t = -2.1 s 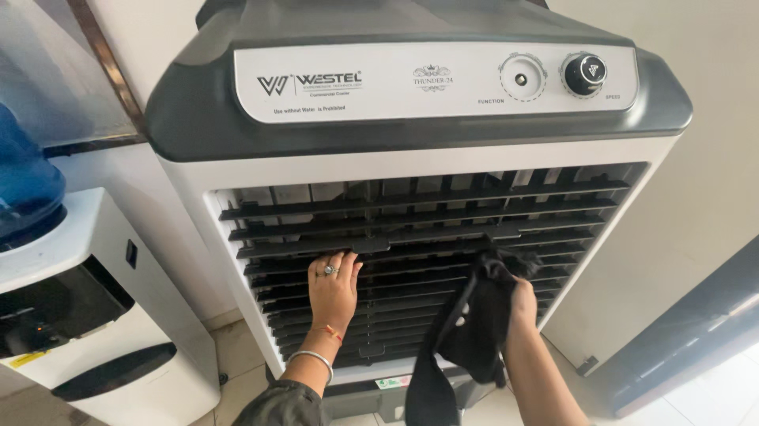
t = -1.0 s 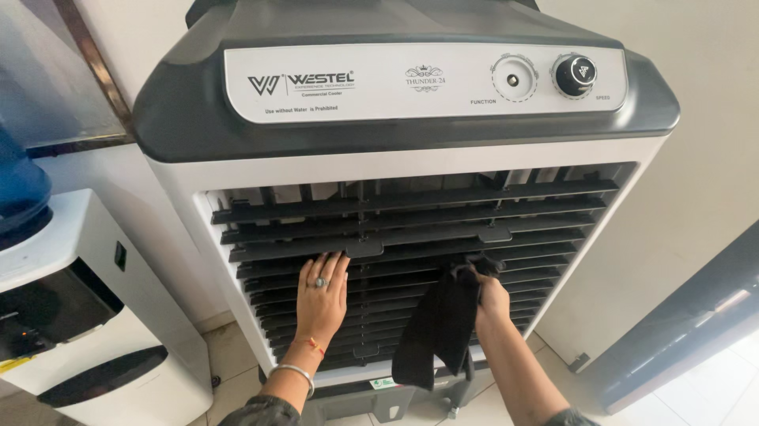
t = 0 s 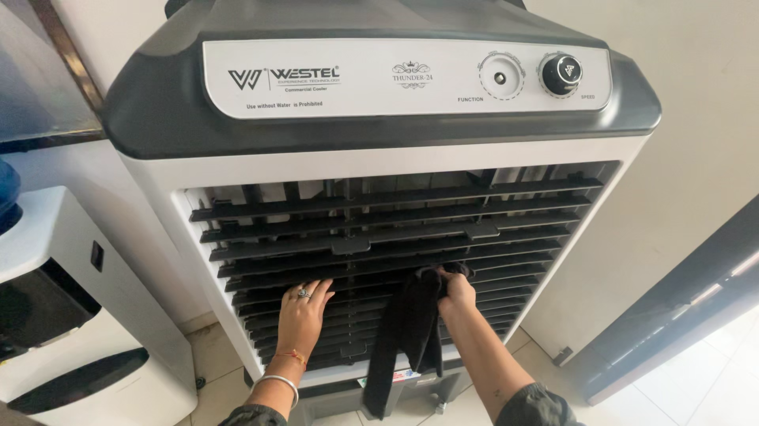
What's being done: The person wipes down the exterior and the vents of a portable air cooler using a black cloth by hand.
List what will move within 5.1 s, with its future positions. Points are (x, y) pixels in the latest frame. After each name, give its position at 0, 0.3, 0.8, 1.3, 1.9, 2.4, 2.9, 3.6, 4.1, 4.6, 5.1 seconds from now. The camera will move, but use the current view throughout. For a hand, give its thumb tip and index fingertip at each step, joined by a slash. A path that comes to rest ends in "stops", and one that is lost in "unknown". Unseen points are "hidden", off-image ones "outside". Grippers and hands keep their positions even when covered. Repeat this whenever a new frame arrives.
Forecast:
black cloth: (412, 322) (439, 330) (351, 336) (417, 331) (345, 348) (410, 347) (379, 355) (422, 351) (341, 361) (437, 349) (346, 370)
left hand: (332, 294)/(328, 280) (330, 290)/(326, 278) (331, 294)/(328, 281) (330, 294)/(327, 281) (326, 320)/(324, 308) (328, 321)/(322, 307) (321, 321)/(325, 310) (325, 315)/(325, 306) stops
right hand: (439, 270)/(440, 266) (467, 288)/(470, 283) (384, 289)/(387, 286) (442, 281)/(445, 281) (365, 305)/(369, 300) (431, 292)/(433, 286) (392, 312)/(394, 310) (442, 298)/(442, 300) (360, 316)/(363, 315) (456, 317)/(465, 313) (369, 327)/(380, 319)

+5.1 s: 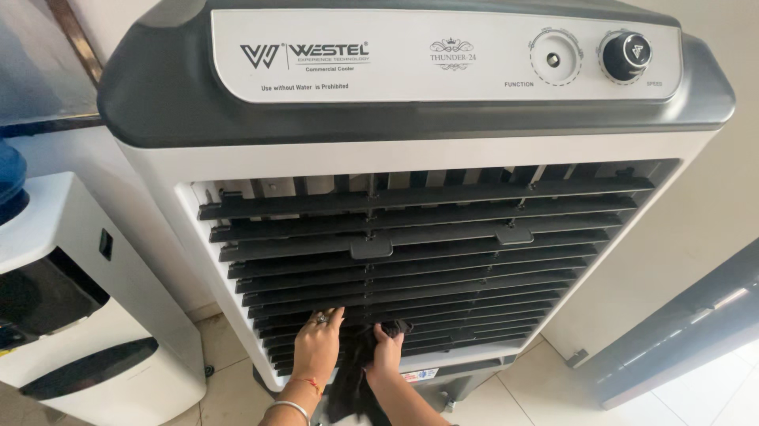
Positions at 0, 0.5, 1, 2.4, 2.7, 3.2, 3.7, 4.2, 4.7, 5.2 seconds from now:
black cloth: (355, 369) (474, 321) (321, 308) (364, 287) (275, 288) (334, 298) (282, 294) (376, 297) (266, 313) (361, 316)
left hand: (337, 320)/(339, 309) (374, 323)/(367, 313) (306, 263)/(254, 259) (334, 211)/(351, 210) (214, 236)/(243, 221) (307, 239)/(314, 233) (225, 248)/(243, 238) (341, 236)/(356, 240) (249, 292)/(238, 279) (331, 254)/(343, 255)
right hand: (378, 327)/(390, 318) (504, 309)/(488, 293) (376, 214)/(399, 193) (370, 230)/(399, 181) (363, 234)/(399, 182) (362, 231)/(400, 182) (371, 233)/(397, 181) stops

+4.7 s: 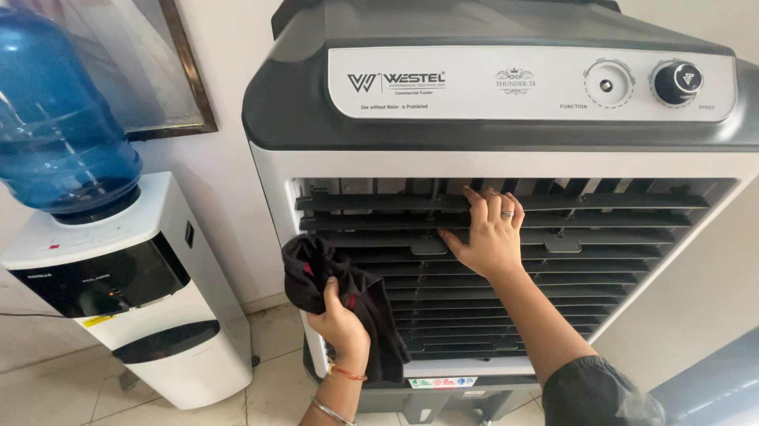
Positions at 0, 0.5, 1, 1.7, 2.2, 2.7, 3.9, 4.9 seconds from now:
black cloth: (346, 298) (426, 313) (390, 307) (344, 300) (430, 329) (428, 318) (339, 308) (352, 302)
left hand: (334, 277)/(324, 266) (402, 252)/(412, 254) (376, 255)/(389, 260) (317, 255)/(328, 250) (421, 280)/(429, 282) (415, 261)/(424, 266) (310, 272)/(328, 268) (313, 262)/(329, 257)

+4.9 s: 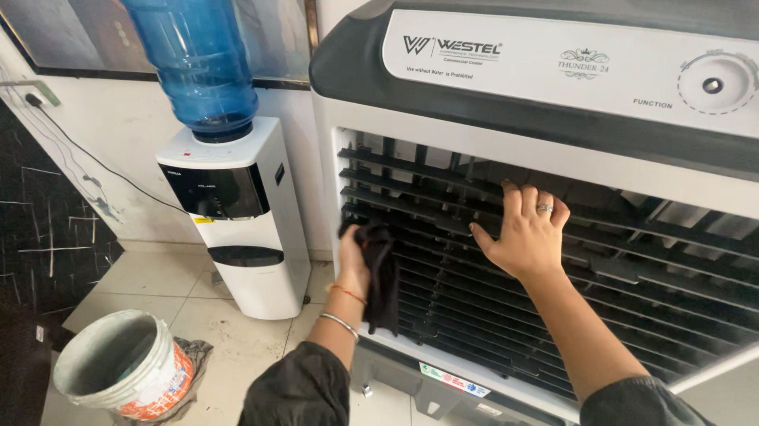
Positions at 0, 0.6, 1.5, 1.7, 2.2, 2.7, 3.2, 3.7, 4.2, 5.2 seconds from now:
black cloth: (379, 270) (456, 320) (447, 334) (443, 326) (404, 310) (396, 309) (414, 324) (410, 325) (431, 333) (433, 347)
left hand: (356, 224)/(371, 224) (451, 266)/(455, 269) (449, 287)/(452, 284) (427, 279)/(433, 282) (385, 262)/(390, 266) (379, 259)/(392, 263) (399, 279)/(401, 286) (397, 273)/(401, 280) (413, 279)/(417, 287) (421, 295)/(428, 304)
right hand: (475, 228)/(511, 183) (471, 225)/(516, 191) stops

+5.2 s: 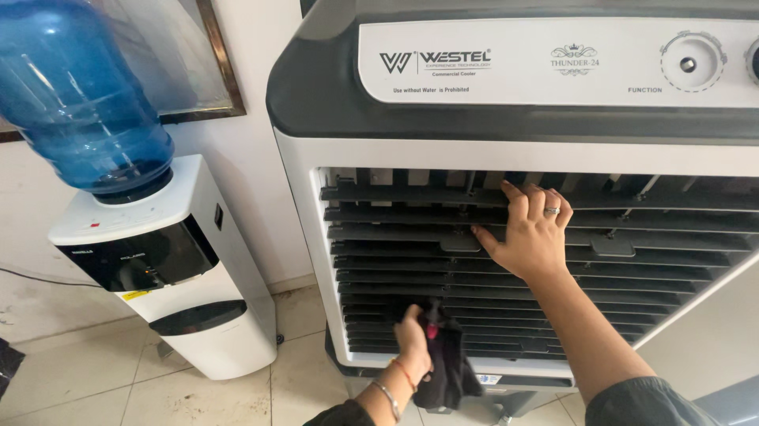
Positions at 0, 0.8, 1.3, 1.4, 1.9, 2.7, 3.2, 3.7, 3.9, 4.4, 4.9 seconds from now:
black cloth: (446, 355) (411, 347) (401, 344) (371, 342) (432, 395) (408, 356) (368, 359) (366, 371) (346, 390) (350, 387) (403, 363)
left hand: (418, 306)/(427, 312) (372, 300)/(380, 304) (367, 298)/(379, 297) (343, 303)/(355, 300) (438, 353)/(414, 365) (362, 315)/(364, 301) (359, 317)/(360, 320) stops
right hand: (478, 232)/(511, 185) (477, 233)/(513, 182) (493, 301)/(509, 273) (479, 333)/(488, 304) (442, 370)/(448, 357) (424, 322)/(453, 323) (374, 325)/(405, 336) (385, 322)/(400, 338) (356, 333)/(369, 330) (358, 329)/(368, 331) (441, 335)/(440, 332)

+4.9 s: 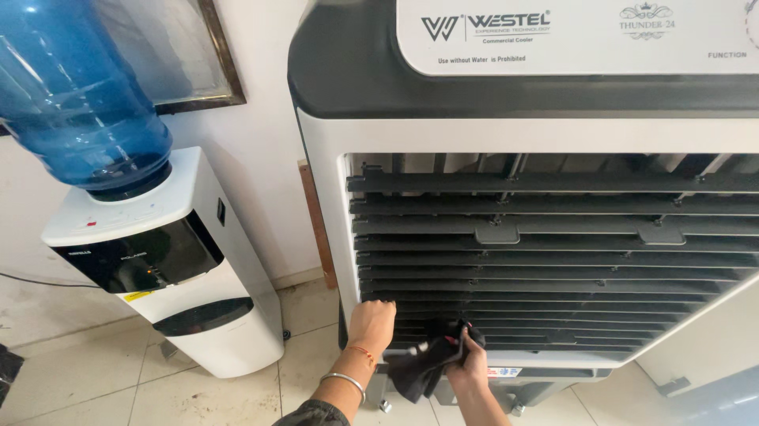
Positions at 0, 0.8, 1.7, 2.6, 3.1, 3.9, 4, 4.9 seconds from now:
black cloth: (427, 357) (387, 368) (411, 370) (387, 375) (420, 361) (384, 365) (395, 379) (489, 72)
left hand: (386, 312)/(386, 316) (392, 305)/(388, 314) (382, 318)/(387, 310) (383, 318)/(386, 302) (381, 319)/(388, 300) (381, 320)/(380, 303) (380, 319)/(380, 306) (484, 4)/outside
right hand: (465, 330)/(464, 326) (395, 330)/(391, 324) (435, 336)/(428, 336) (396, 352)/(391, 347) (432, 347)/(423, 341) (394, 345)/(385, 339) (421, 352)/(419, 342) (476, 147)/(486, 78)

